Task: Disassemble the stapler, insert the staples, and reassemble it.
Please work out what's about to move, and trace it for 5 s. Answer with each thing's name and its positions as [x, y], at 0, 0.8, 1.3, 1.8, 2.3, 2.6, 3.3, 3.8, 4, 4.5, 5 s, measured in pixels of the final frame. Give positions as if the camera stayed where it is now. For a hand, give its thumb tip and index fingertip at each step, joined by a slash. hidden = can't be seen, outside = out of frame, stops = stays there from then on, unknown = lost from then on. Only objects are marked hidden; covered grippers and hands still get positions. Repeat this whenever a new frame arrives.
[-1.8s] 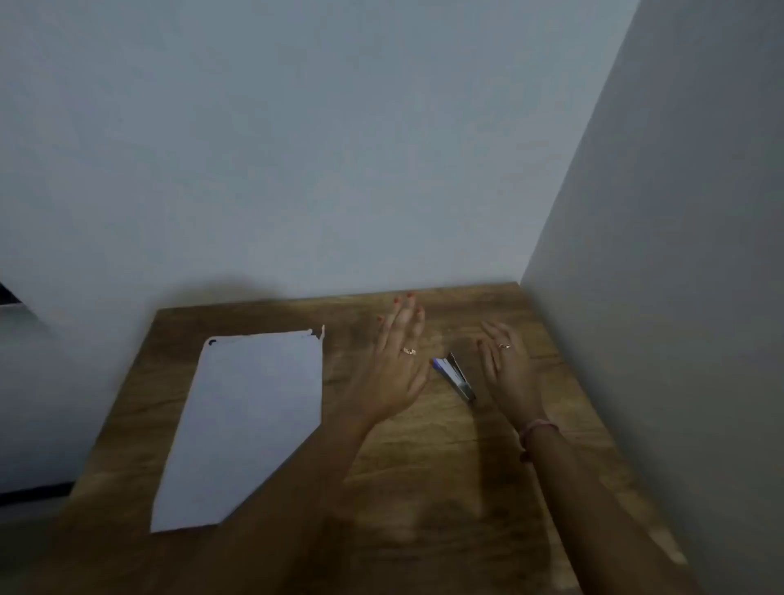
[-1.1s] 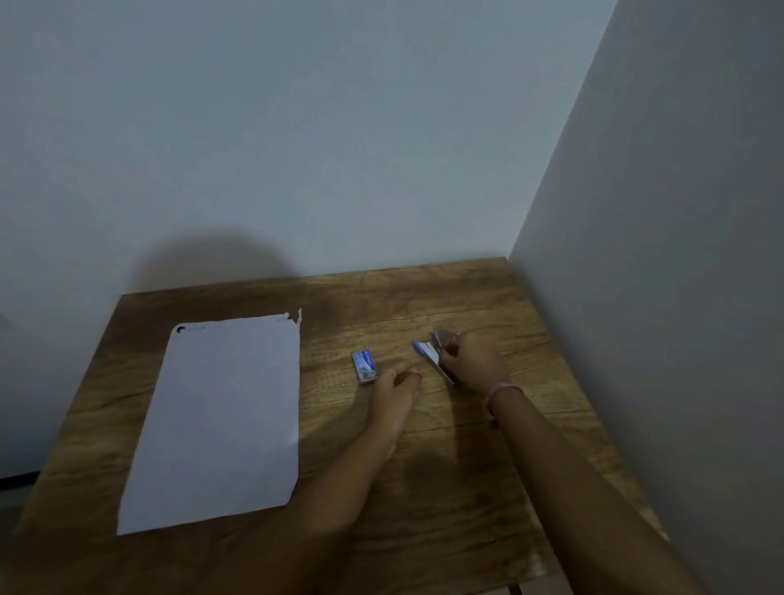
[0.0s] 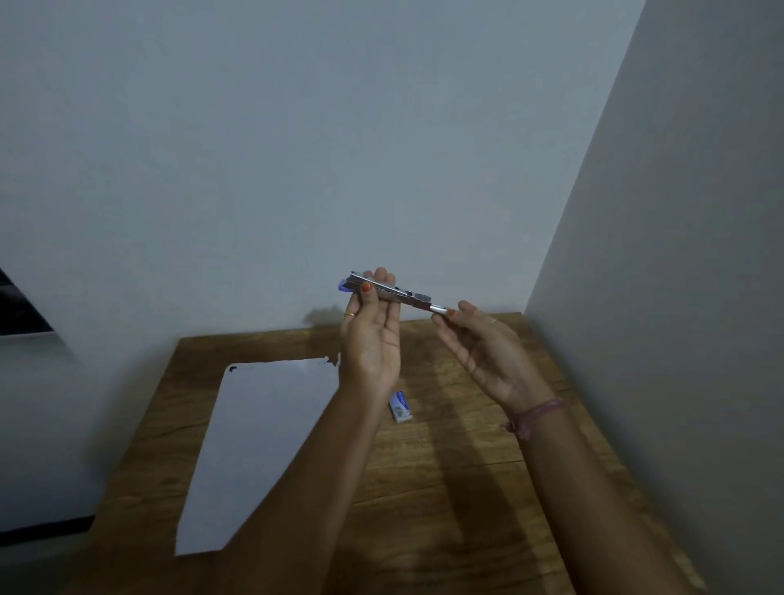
metal stapler with blue tips: [402, 296] [408, 320] [404, 320] [401, 321] [405, 314] [417, 338] [437, 356] [436, 364] [436, 368] [433, 378] [438, 384]
left hand: [373, 287]/[377, 271] [401, 283]/[414, 276] [398, 279]/[406, 276] [392, 280]/[402, 277] [348, 288]/[363, 282] [361, 320]/[375, 320] [405, 345]/[417, 344] [436, 350]/[455, 347] [436, 346]/[454, 346] [437, 355]/[451, 358] [443, 364]/[453, 368]
right hand: [451, 316]/[455, 305] [405, 284]/[406, 290] [403, 289]/[408, 291] [397, 288]/[405, 293] [442, 280]/[438, 285] [449, 292]/[445, 295] [451, 305]/[444, 295] [446, 311]/[449, 296] [446, 315]/[450, 300] [444, 327]/[443, 317] [447, 339]/[447, 343]

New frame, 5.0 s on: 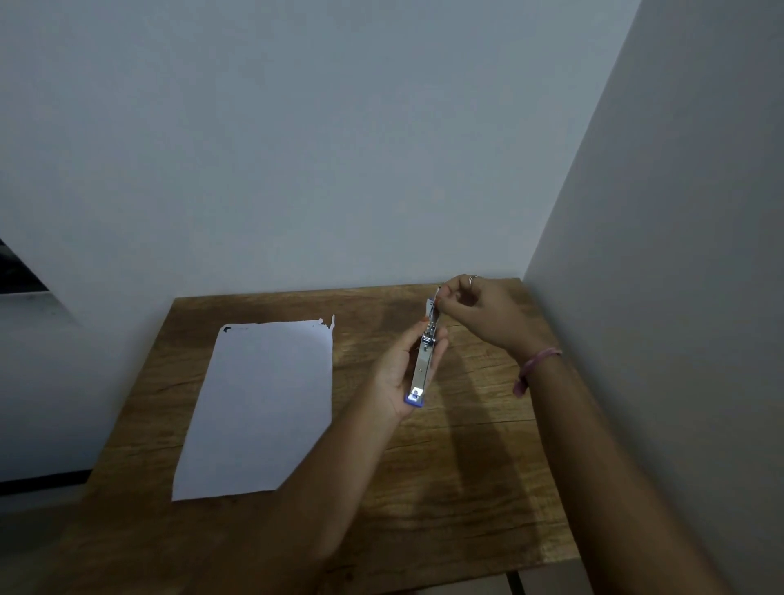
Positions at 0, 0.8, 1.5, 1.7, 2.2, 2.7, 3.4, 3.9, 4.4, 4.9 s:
metal stapler with blue tips: [426, 342] [423, 358] [419, 353] [420, 355] [424, 353] [424, 350] [413, 345] [408, 341] [425, 355] [427, 352]
left hand: [433, 324]/[444, 329] [428, 337]/[436, 340] [425, 329]/[430, 333] [424, 331]/[431, 335] [426, 329]/[430, 333] [429, 328]/[437, 325] [413, 323]/[426, 328] [415, 322]/[427, 327] [429, 350]/[436, 346] [433, 354]/[432, 339]
right hand: [438, 299]/[439, 304] [431, 332]/[429, 316] [424, 327]/[422, 318] [425, 330]/[423, 321] [426, 333]/[429, 324] [423, 331]/[427, 314] [412, 344]/[410, 344] [440, 340]/[427, 322] [491, 325]/[478, 299] [480, 350]/[468, 303]

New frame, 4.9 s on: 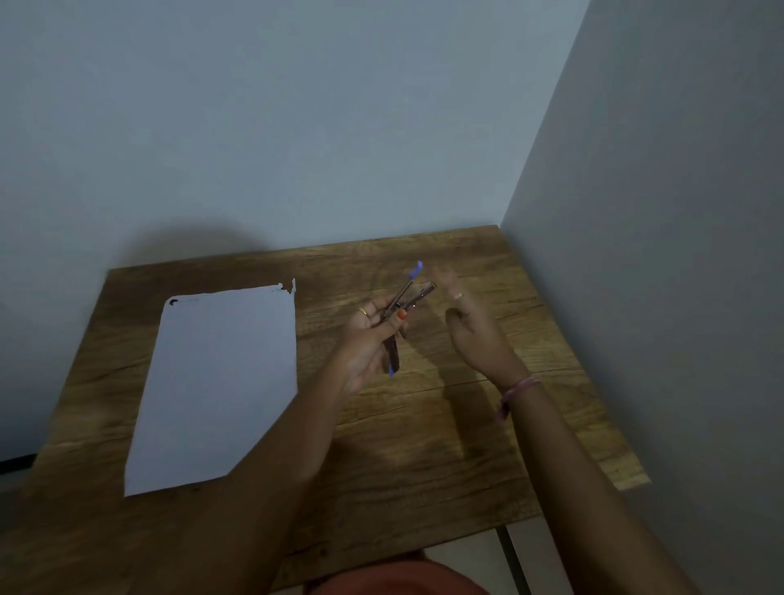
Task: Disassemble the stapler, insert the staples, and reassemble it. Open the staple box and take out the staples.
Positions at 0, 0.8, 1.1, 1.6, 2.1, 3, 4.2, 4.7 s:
metal stapler with blue tips: [396, 315] [398, 308] [410, 317] [424, 340] [437, 321] [433, 320] stops
left hand: [402, 317]/[401, 300] [412, 313]/[407, 292] [421, 314]/[421, 312] [418, 334]/[428, 335] [357, 343]/[357, 338] [353, 349]/[356, 341] [351, 352]/[354, 343] [345, 346]/[340, 330]
right hand: [453, 311]/[438, 259] [491, 310]/[470, 265] [465, 314]/[459, 285] [479, 319]/[471, 306] [489, 329]/[486, 323] [479, 331]/[481, 335] [474, 337]/[477, 336] [482, 341]/[479, 336]

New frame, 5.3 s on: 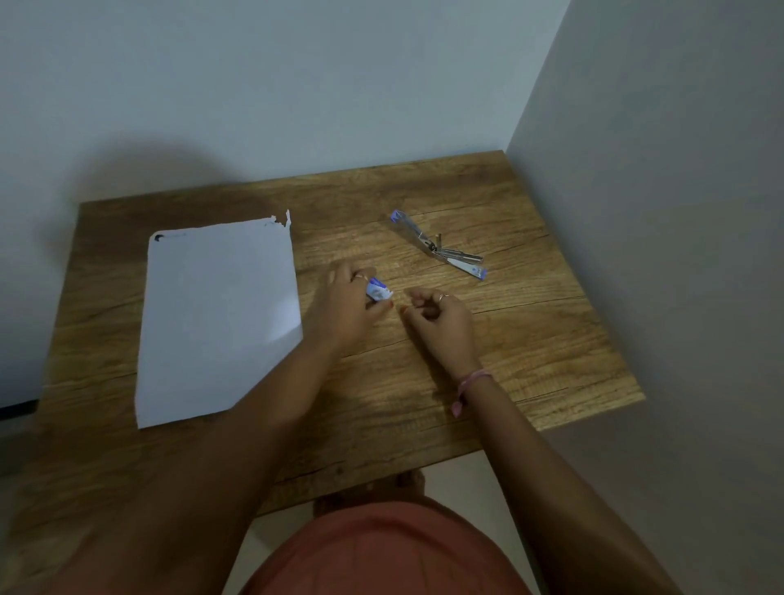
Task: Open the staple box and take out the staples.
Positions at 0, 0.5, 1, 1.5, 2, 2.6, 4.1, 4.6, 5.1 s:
small blue and white staple box: [377, 290] [380, 307] [384, 308] [383, 308] [374, 306] [375, 307] [377, 304] [383, 305] [381, 297]
left hand: [389, 297]/[369, 266] [377, 319]/[372, 291] [377, 320]/[378, 295] [365, 313]/[374, 290] [364, 317]/[371, 290] [365, 315]/[370, 289] [366, 314]/[371, 287] [368, 314]/[369, 284] [398, 326]/[371, 273]
right hand: [405, 307]/[411, 292] [393, 327]/[397, 303] [398, 325]/[404, 304] [402, 330]/[410, 303] [397, 307]/[402, 309] [403, 295]/[401, 301] [406, 306]/[411, 309] [424, 328]/[419, 300] [385, 311]/[391, 287]

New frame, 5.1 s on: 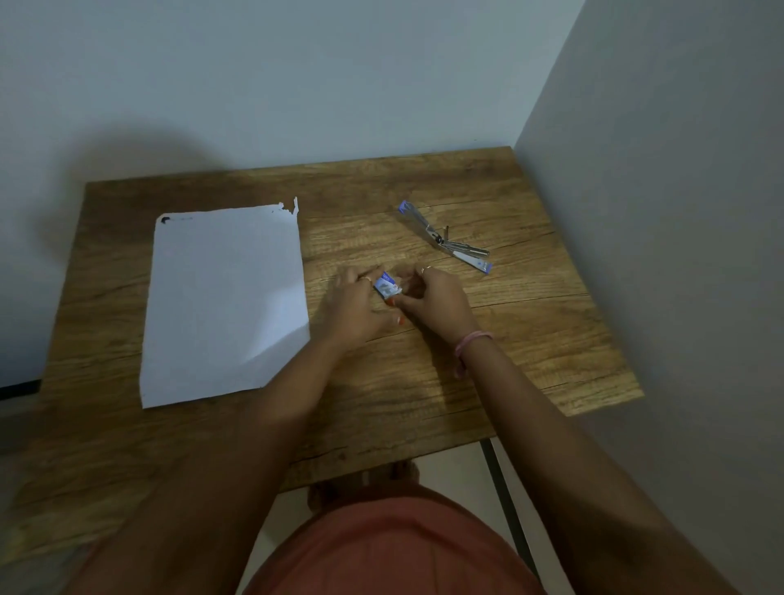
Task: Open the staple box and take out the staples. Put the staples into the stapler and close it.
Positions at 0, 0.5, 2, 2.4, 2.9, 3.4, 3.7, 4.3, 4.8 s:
metal stapler with blue tips: [442, 242] [442, 242] [435, 242] [416, 222] [390, 221] [382, 221] [379, 224] [385, 228] [377, 230]
small blue and white staple box: [387, 287] [373, 272] [369, 266] stops
short strip of silver staples: hidden [435, 326] [468, 290] [447, 247] hidden hidden hidden hidden hidden
left hand: [403, 317]/[378, 263] [384, 282]/[364, 258] [419, 235]/[425, 238] [402, 213]/[404, 219] [374, 207]/[371, 214] [369, 207]/[364, 215] [366, 210]/[362, 220] [374, 216]/[369, 221] [367, 218]/[365, 223]
right hand: [391, 301]/[398, 277] [448, 311]/[441, 301] [466, 296]/[468, 286] [449, 255]/[451, 240] [411, 245]/[404, 233] [404, 242]/[393, 233] [402, 241]/[395, 233] [406, 243]/[398, 246] [410, 260]/[400, 248]

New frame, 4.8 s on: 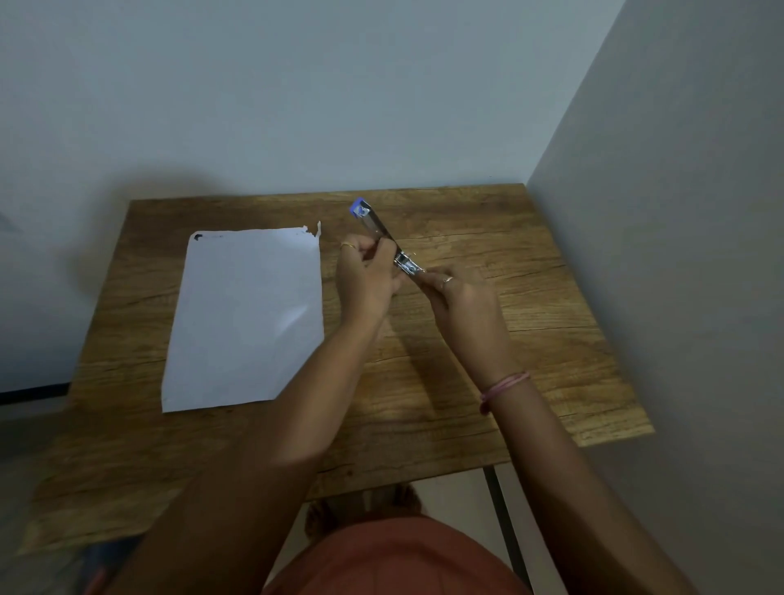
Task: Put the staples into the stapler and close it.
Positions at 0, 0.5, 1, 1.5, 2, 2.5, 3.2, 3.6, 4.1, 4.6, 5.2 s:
metal stapler with blue tips: [397, 254] [388, 246] [385, 244] [397, 249] [395, 248] [409, 266] [445, 274] [442, 277] [442, 288] [431, 286] [449, 273]
left hand: [388, 243]/[385, 248] [375, 233]/[374, 239] [372, 232]/[369, 236] [386, 232]/[384, 239] [383, 233]/[381, 228] [399, 250]/[398, 227] [442, 289]/[459, 290] [446, 287]/[456, 294] [454, 302]/[462, 300] [440, 306]/[451, 302] [407, 302]/[410, 289]
right hand: [426, 284]/[417, 272] [465, 282]/[429, 263] [474, 294]/[423, 271] [466, 266]/[417, 250] [449, 318]/[441, 263] [450, 299]/[453, 275] [455, 249]/[416, 255] [448, 247]/[416, 257] [436, 258]/[416, 271] [428, 296]/[427, 292] [439, 281]/[449, 280]

